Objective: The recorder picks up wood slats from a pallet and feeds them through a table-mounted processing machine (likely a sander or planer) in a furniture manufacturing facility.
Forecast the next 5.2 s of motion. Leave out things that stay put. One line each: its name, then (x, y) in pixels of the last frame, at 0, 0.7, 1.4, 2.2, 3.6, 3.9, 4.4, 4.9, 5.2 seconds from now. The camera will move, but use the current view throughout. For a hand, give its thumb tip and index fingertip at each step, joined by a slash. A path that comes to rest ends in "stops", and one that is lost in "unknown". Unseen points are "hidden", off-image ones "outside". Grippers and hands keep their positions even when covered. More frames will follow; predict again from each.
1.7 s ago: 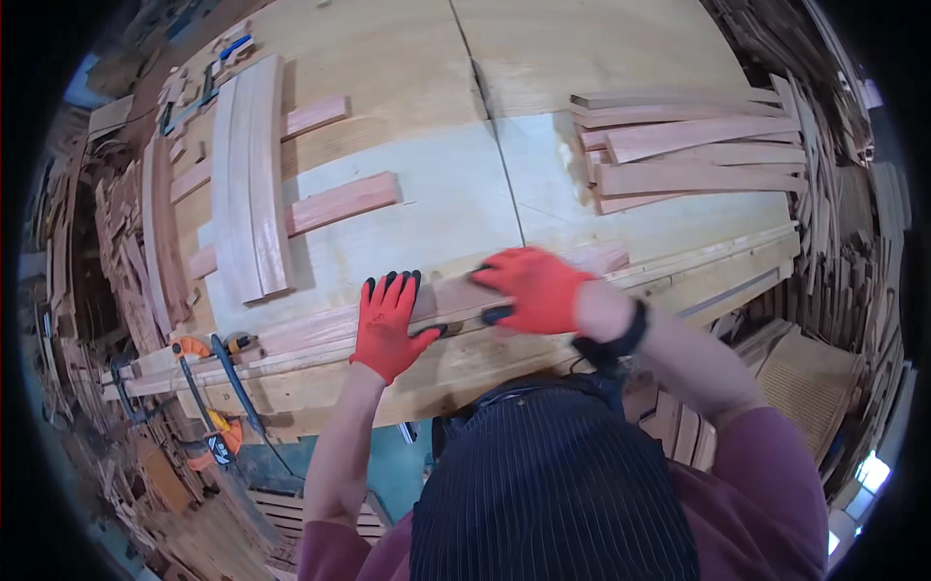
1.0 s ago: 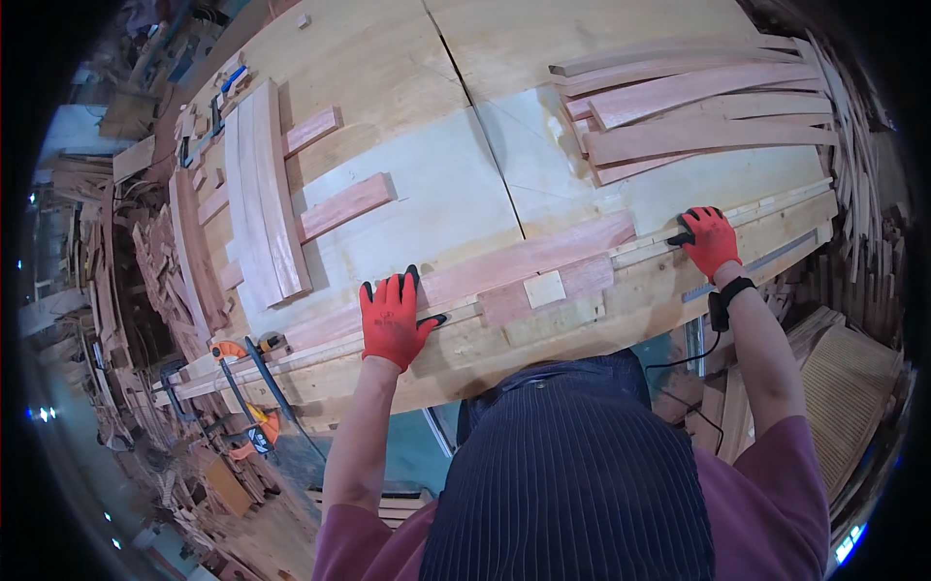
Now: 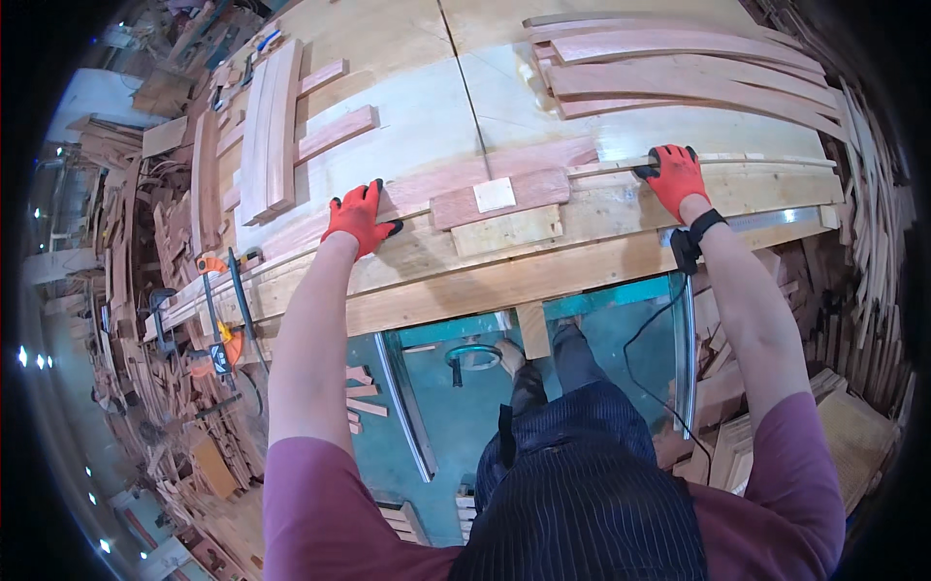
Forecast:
wooden crosscut sled with clamps: (487, 211) (480, 218) (515, 236) (489, 211) stops
pink wood slat: (400, 199) (376, 216) (321, 109) (306, 131) (298, 121) stops
short wood offcut: hidden (548, 167) (548, 167) (546, 173) (571, 137) (603, 159) (797, 113) (748, 151) (792, 143)
left hand: (394, 228)/(374, 182) (396, 227)/(379, 200) (326, 120)/(312, 107) (314, 134)/(295, 115) (453, 262)/(447, 238) (440, 282)/(432, 265) (440, 274)/(439, 258) (448, 276)/(432, 273) (440, 310)/(429, 305)
right hand: (646, 173)/(654, 154) (651, 189)/(656, 162) (660, 193)/(663, 169) (558, 175)/(558, 150) (609, 136)/(575, 124) (645, 146)/(612, 147) (820, 123)/(802, 107) (765, 148)/(751, 132) (806, 148)/(801, 137)

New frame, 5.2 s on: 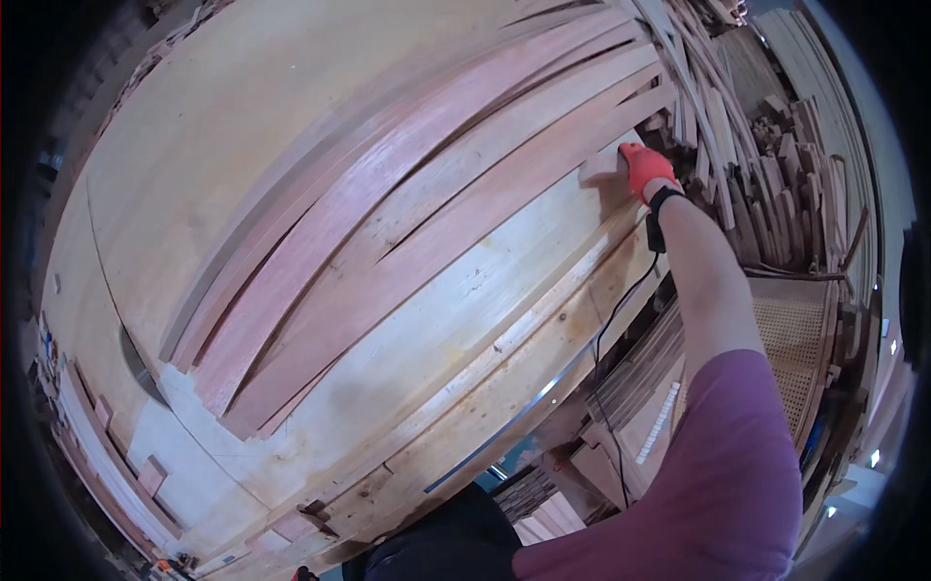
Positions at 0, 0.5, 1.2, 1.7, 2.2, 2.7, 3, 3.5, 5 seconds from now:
short wood offcut: (608, 168) (520, 274) hidden hidden hidden hidden hidden hidden hidden
pink wood slat: (356, 189) (356, 189) (361, 195) (398, 190) (458, 192) (450, 296) (412, 368) (372, 365) (402, 376)
left hand: (313, 579)/(304, 570) (309, 567)/(301, 556) (320, 539)/(299, 519) (254, 403)/(243, 393) (282, 445)/(266, 430) (297, 512)/(276, 490) (239, 539)/(244, 529) (236, 513)/(218, 503) outside
right hand: (633, 171)/(623, 153) (564, 313)/(547, 256) (385, 324)/(304, 253) (333, 281)/(318, 259) (372, 374)/(317, 340) (358, 430)/(343, 417) (301, 500)/(284, 484) (350, 405)/(336, 370) (398, 431)/(356, 384)

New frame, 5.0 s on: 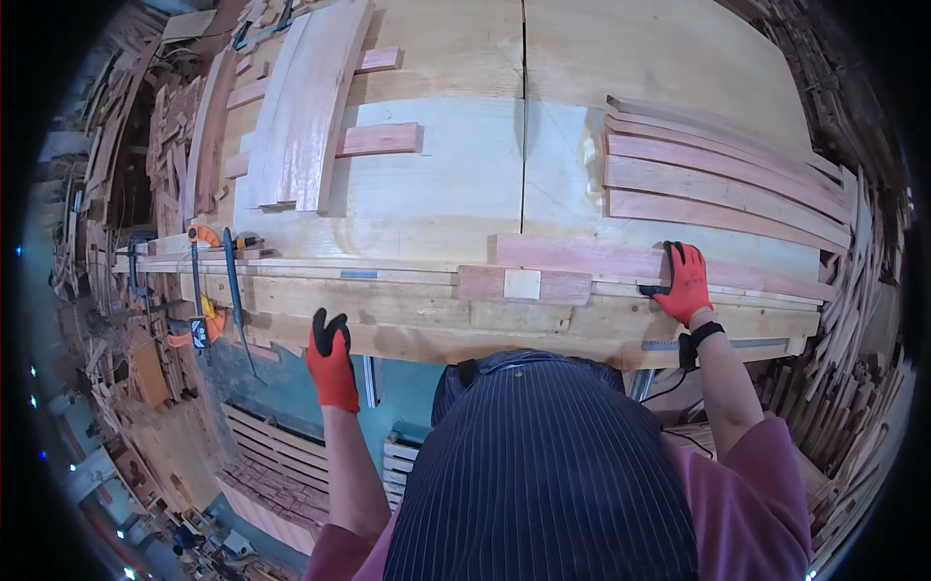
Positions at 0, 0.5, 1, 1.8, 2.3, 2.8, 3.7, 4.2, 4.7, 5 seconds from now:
pink wood slat: (676, 267) (679, 264) (682, 258) (683, 262) (697, 266) (653, 253) (490, 224) (486, 236) (535, 254) (536, 252)
left hand: (340, 329)/(323, 307) (351, 388)/(331, 365) (371, 461)/(349, 441) (432, 317)/(403, 283) (509, 249)/(501, 225) (262, 6)/(252, 0) (298, 381)/(294, 377) (343, 311)/(311, 286) (420, 277)/(418, 221) (417, 275)/(414, 218)
right hand: (656, 293)/(671, 243) (646, 282)/(671, 240) (645, 271)/(672, 230) (650, 282)/(670, 242) (701, 272)/(699, 249) (633, 257)/(636, 235) (484, 239)/(488, 217) (452, 247)/(463, 220) (647, 296)/(668, 244) (647, 294)/(666, 246)

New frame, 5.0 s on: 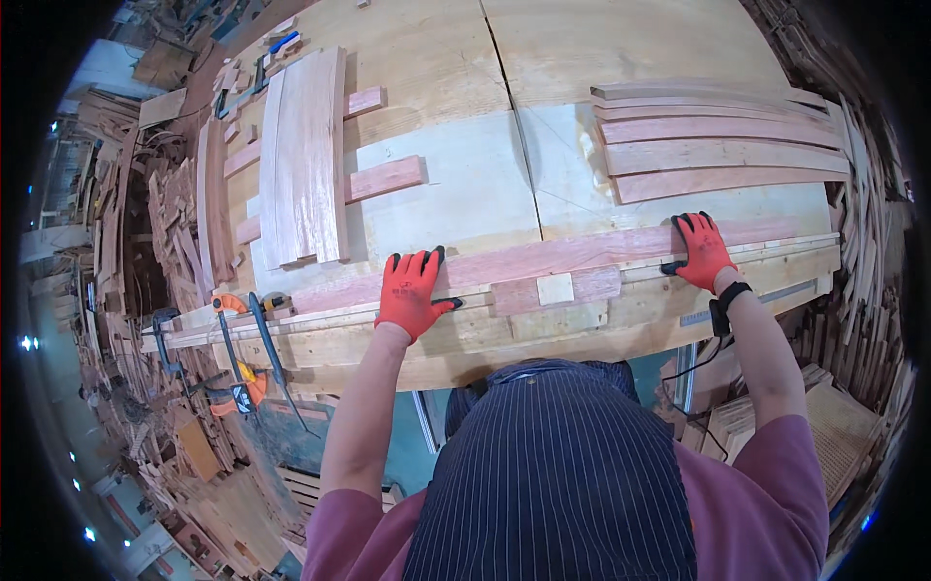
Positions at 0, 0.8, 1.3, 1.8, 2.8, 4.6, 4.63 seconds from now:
pink wood slat: (560, 256) (556, 248) (561, 247) (682, 232) (690, 235) stops
cut pink wood slat: hidden hidden hidden (405, 276) (296, 162) (263, 179) (261, 180)
left hand: (451, 304)/(436, 250) (446, 292)/(429, 239) (452, 294)/(429, 242) (432, 286)/(424, 256) (312, 205)/(276, 199) (288, 256)/(299, 258) (286, 265)/(295, 264)
right hand: (673, 269)/(679, 218) (667, 259)/(679, 212) (663, 259)/(679, 212) (661, 265)/(673, 217) (675, 273)/(684, 221) (707, 242)/(701, 216) (707, 241)/(701, 216)

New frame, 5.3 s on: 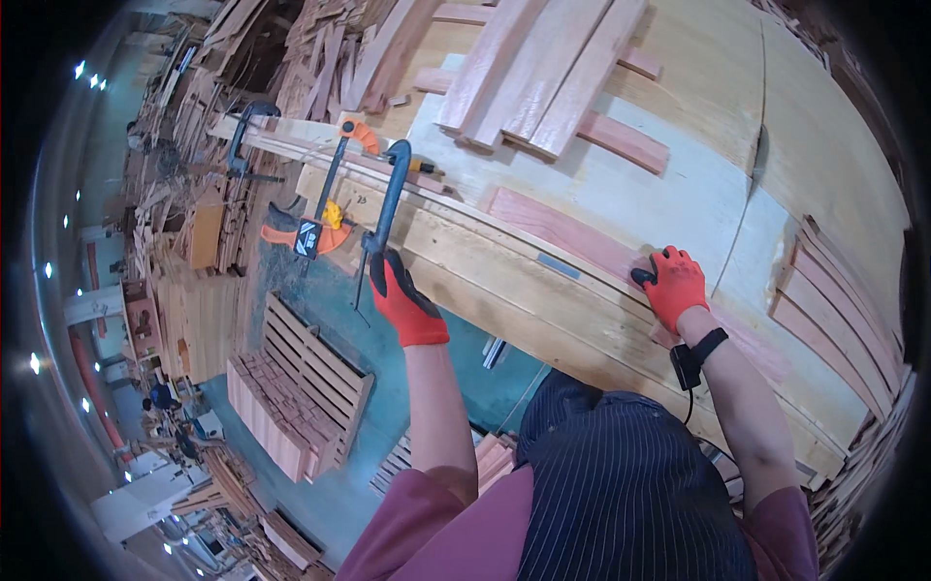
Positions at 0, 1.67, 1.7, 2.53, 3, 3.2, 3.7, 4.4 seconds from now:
pink wood slat: (647, 273) (661, 290) (661, 291) (649, 268) (645, 261) (646, 270) (621, 261) (583, 215)
left hand: (385, 261)/(378, 250) (604, 293)/(628, 242) (604, 293)/(629, 241) (603, 274)/(627, 226) (605, 273)/(624, 222) (603, 279)/(624, 228) (592, 268)/(603, 217) (575, 224)/(573, 190)
right hand: (646, 283)/(657, 267) (764, 402)/(780, 385) (764, 402)/(779, 385) (769, 394)/(784, 383) (770, 388)/(784, 380) (766, 390)/(782, 382) (765, 396)/(781, 383) (737, 351)/(752, 330)

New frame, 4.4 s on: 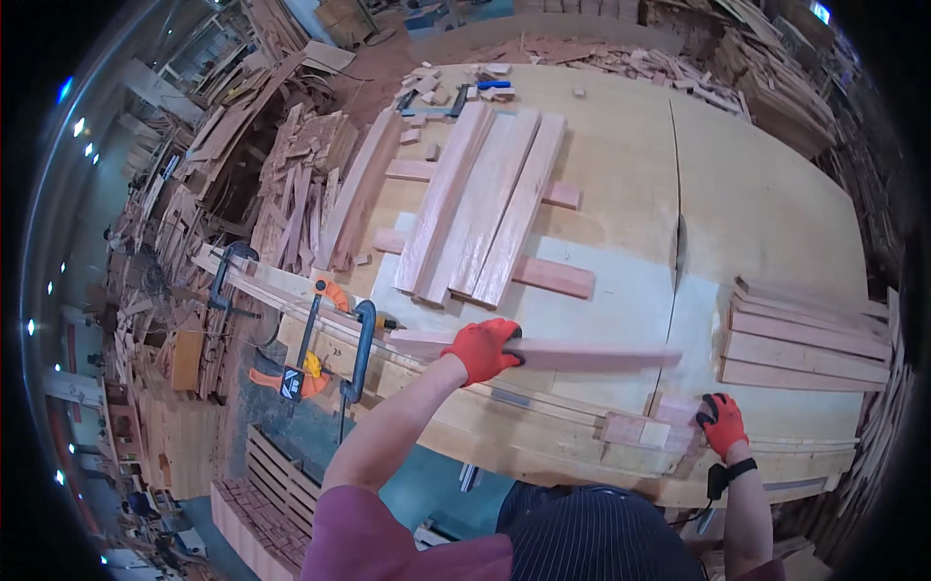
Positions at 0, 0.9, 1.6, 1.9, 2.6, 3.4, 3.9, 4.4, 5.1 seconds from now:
pink wood slat: (524, 352) (474, 208) (462, 201) (463, 201) (468, 191) stops
short wood offcut: (687, 413) (686, 413) (690, 411) (742, 419) hidden hidden hidden hidden hidden
long pale wood slat: (807, 379) (807, 379) (807, 379) (807, 379) (807, 379) (813, 392) (785, 418) (755, 418) (755, 425)
left hand: (518, 360)/(514, 330) (470, 237)/(418, 210) (458, 243)/(416, 202) (397, 295)/(370, 278) (708, 375)/(689, 357) (699, 375)/(687, 362) (678, 405)/(674, 385) (596, 385)/(589, 364) (634, 410)/(636, 396)
right hand: (701, 422)/(711, 398) (703, 424)/(712, 401) (699, 425)/(708, 399) (744, 445)/(752, 419) (777, 369)/(786, 326) (775, 399)/(779, 374) (746, 432)/(756, 396) (744, 417)/(751, 400) (733, 447)/(755, 406)

